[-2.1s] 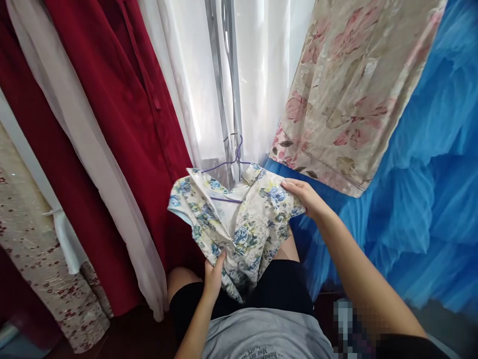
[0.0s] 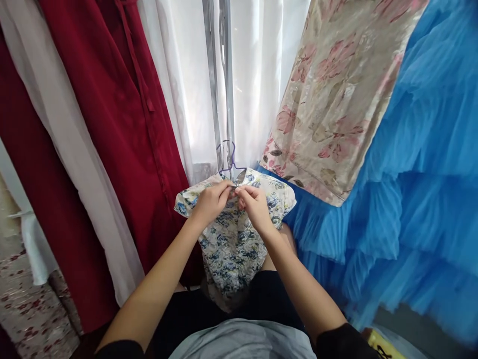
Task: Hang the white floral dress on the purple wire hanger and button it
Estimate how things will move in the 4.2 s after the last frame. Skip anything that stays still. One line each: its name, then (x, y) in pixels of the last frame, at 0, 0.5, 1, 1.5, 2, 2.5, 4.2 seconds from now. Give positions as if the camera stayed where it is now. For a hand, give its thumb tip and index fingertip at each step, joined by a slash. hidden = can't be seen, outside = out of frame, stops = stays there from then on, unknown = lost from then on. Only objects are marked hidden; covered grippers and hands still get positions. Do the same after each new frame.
white floral dress: (234, 234) (236, 229) (248, 233) (272, 260) (261, 289) (272, 304) (248, 268)
left hand: (230, 190)/(235, 188) (186, 171)/(190, 174) (226, 236)/(224, 238) (254, 227)/(258, 224) (245, 238)/(271, 258) (248, 314)/(251, 285) (203, 256)/(196, 253)
right hand: (238, 189)/(235, 198) (242, 208)/(241, 217) (273, 224)/(273, 232) (252, 233)/(240, 237) (244, 267)/(248, 267) (305, 294)/(293, 286) (266, 232)/(277, 237)

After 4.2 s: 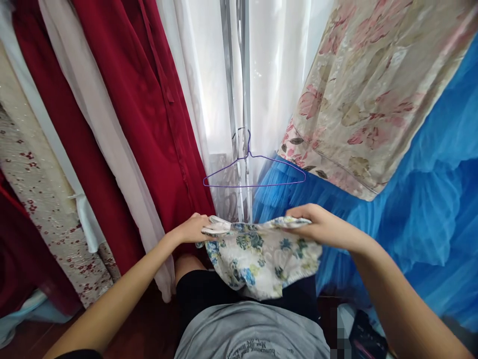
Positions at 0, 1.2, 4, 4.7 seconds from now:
white floral dress: (260, 255) (254, 219) (226, 225) (238, 228)
purple wire hanger: (252, 172) (252, 172) (238, 176) (234, 170)
left hand: (218, 241)/(212, 237) (228, 177)/(221, 180) (205, 229)/(219, 223) (225, 242)/(208, 230)
right hand: (280, 222)/(292, 228) (287, 180)/(294, 171) (247, 230)/(250, 239) (255, 234)/(257, 244)

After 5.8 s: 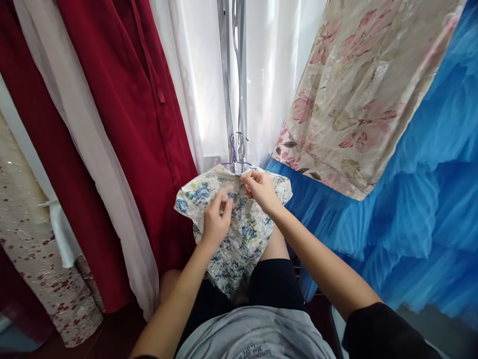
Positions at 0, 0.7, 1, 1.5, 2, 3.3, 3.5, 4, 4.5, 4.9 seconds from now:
white floral dress: (233, 227) (232, 214) (244, 226) (257, 255) (260, 264) (266, 238) (261, 231) (243, 234) (238, 222) (234, 227)
purple wire hanger: (235, 166) (235, 166) (235, 166) (235, 166) (235, 166) (235, 166) (235, 166) (235, 166) (235, 166) (230, 174)
left hand: (231, 202)/(232, 190) (168, 167)/(171, 173) (196, 201)/(195, 213) (272, 211)/(274, 217) (275, 217)/(278, 225) (230, 237)/(227, 243) (232, 235)/(226, 241) (188, 237)/(194, 237) (184, 194)/(190, 190) (201, 170)/(204, 162)
right hand: (242, 178)/(244, 183) (237, 214)/(242, 217) (257, 214)/(257, 221) (271, 233)/(266, 247) (275, 237)/(275, 250) (300, 186)/(301, 188) (285, 171)/(285, 175) (256, 173)/(259, 179) (259, 174)/(260, 178) (259, 178)/(255, 186)

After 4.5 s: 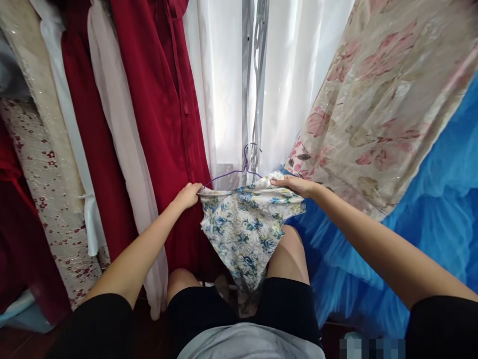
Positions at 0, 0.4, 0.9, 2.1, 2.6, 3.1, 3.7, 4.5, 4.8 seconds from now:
white floral dress: (246, 229) (241, 234) (249, 239) (246, 232) (192, 267) (252, 229) (250, 237) (249, 237) (261, 232)
purple wire hanger: (245, 179) (242, 182) (242, 183) (226, 169) (204, 222) (269, 174) (259, 188) stops
left hand: (197, 197)/(202, 194) (215, 176)/(217, 169) (220, 173)/(219, 171) (215, 179)/(217, 179) (250, 183)/(242, 186) (211, 187)/(229, 191) (228, 259)/(225, 254) (226, 267)/(216, 262) (267, 265)/(260, 252)
right hand: (270, 184)/(271, 188) (270, 188)/(266, 195) (278, 190)/(272, 198) (272, 181)/(267, 175) (254, 226)/(249, 188) (303, 198)/(305, 187) (302, 215)/(311, 193) (269, 251)/(275, 266) (268, 257)/(271, 266)

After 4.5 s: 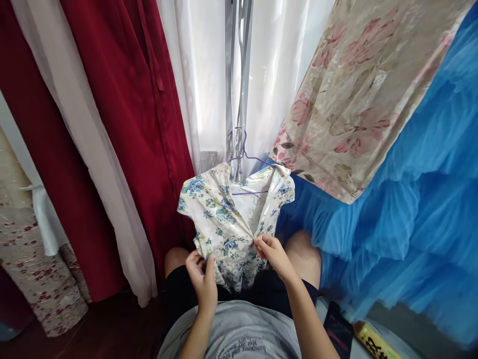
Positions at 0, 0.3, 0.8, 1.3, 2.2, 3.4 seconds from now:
white floral dress: (233, 224) (245, 219) (235, 215) (241, 215) (242, 218) (257, 262)
left hand: (210, 255)/(200, 251) (250, 249)/(244, 238) (244, 249)/(246, 251) (248, 221)/(253, 215) (189, 194)/(189, 202) (225, 259)/(215, 261)
right hand: (253, 237)/(258, 250) (251, 243)/(254, 250) (250, 188)/(250, 191) (254, 171)/(257, 174) (243, 207)/(246, 211) (272, 239)/(272, 234)

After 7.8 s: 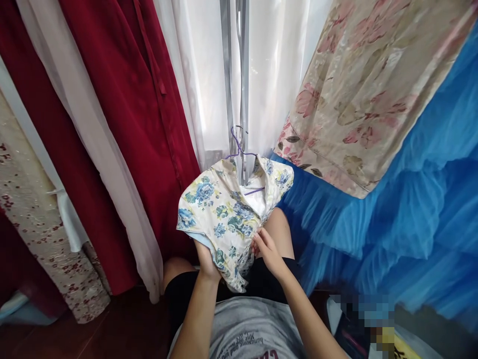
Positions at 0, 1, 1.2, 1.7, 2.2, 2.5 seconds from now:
white floral dress: (232, 217) (238, 220) (236, 219) (230, 217) (236, 219) (238, 225)
left hand: (204, 225)/(221, 212) (235, 247)/(232, 241) (251, 254)/(250, 253) (240, 257)/(236, 260) (225, 200)/(226, 193) (237, 167)/(237, 172)
right hand: (255, 233)/(255, 240) (249, 251)/(256, 264) (248, 251)/(252, 262) (237, 202)/(241, 213) (237, 174)/(241, 183) (239, 177)/(243, 185)

